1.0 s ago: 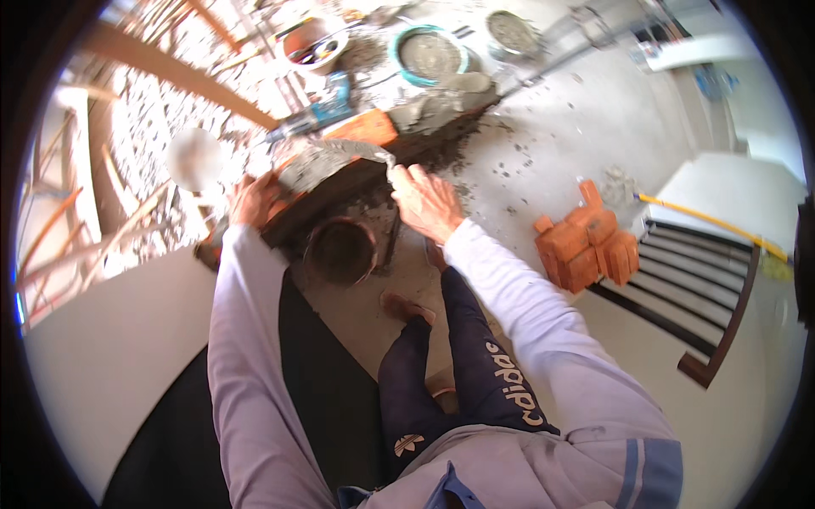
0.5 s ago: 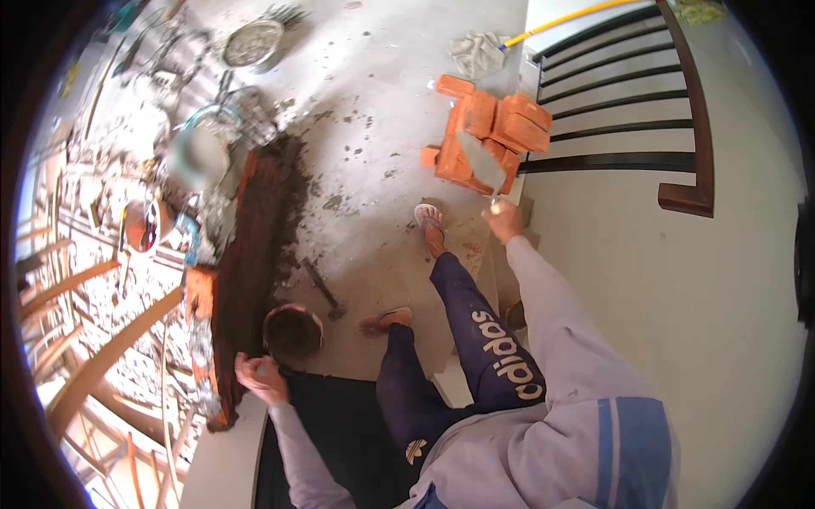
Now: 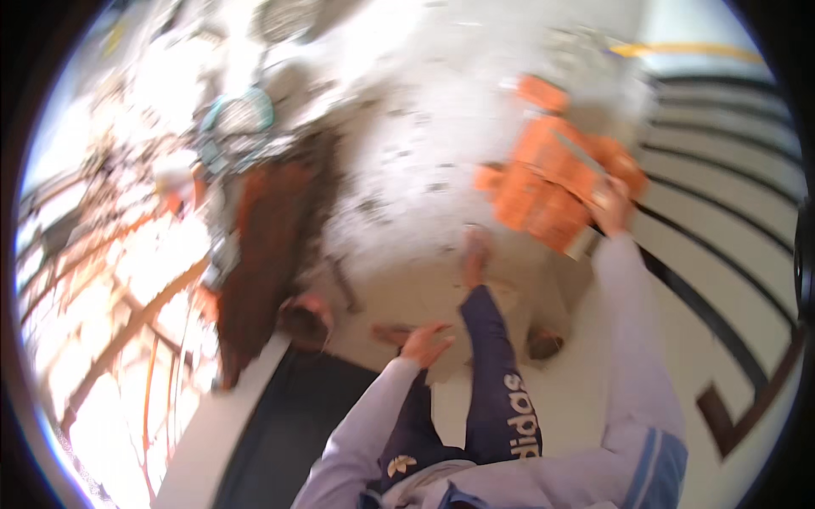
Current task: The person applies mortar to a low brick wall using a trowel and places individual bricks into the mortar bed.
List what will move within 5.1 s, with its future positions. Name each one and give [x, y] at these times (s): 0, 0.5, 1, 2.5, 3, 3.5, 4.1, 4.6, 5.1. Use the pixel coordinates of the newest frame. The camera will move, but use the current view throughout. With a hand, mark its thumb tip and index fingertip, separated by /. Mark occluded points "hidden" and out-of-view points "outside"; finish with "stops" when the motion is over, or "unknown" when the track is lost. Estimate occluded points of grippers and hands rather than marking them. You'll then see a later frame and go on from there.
pointed steel trowel with wooden handle: [587, 163] [567, 180] [348, 243] [188, 259] [200, 255] [174, 300] [186, 274] [190, 270] [196, 259]
orange clay brick: [619, 169] [611, 168] [331, 331] [214, 239] stops
left hand: [445, 342]/[440, 328] [455, 310]/[446, 295] [351, 402]/[311, 329] [226, 263]/[199, 237] [229, 263]/[199, 237] [222, 276]/[198, 262] [229, 273]/[203, 260] stops
right hand: [584, 196]/[592, 176] [593, 210]/[598, 194] [358, 341]/[348, 283] [224, 302]/[207, 277] [225, 293]/[221, 278] [210, 335]/[192, 311] [222, 308]/[210, 289] [226, 308]/[214, 286] [234, 303]/[222, 282]

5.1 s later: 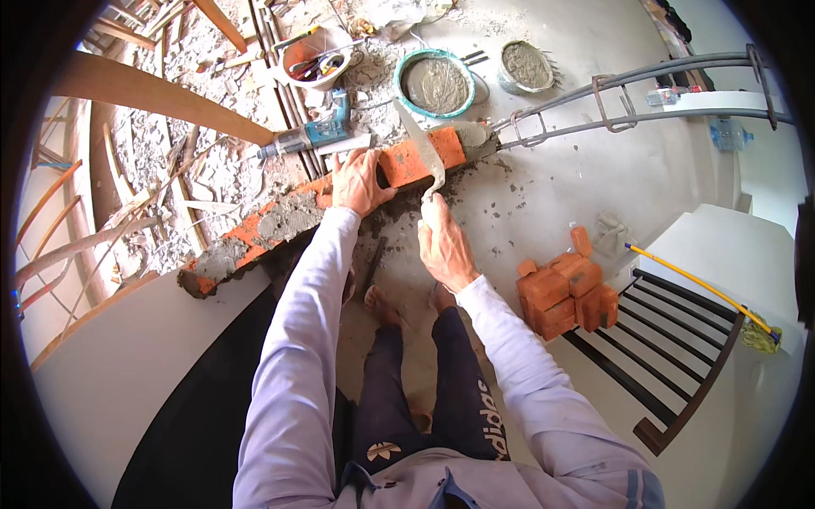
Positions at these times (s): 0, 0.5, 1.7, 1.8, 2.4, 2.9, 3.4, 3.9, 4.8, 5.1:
pointed steel trowel with wooden handle: [429, 155] [451, 105] [375, 133] [369, 127] [406, 168] [489, 210] [412, 213] [423, 200] [390, 204] [440, 226]
left hand: [391, 190]/[377, 152] [420, 221]/[414, 171] [436, 193]/[439, 162] [436, 195]/[439, 164] [429, 387]/[416, 370] [425, 402]/[411, 387] [433, 399]/[420, 387] [433, 398]/[420, 388] [424, 400]/[411, 388] [424, 404]/[413, 393]
right hand: [424, 224]/[432, 198] [482, 140]/[481, 129] [412, 128]/[416, 125] [414, 121]/[417, 120] [436, 219]/[437, 206] [515, 238]/[521, 226] [439, 213]/[457, 215] [471, 262]/[460, 237] [408, 241]/[406, 243] [447, 279]/[449, 263]

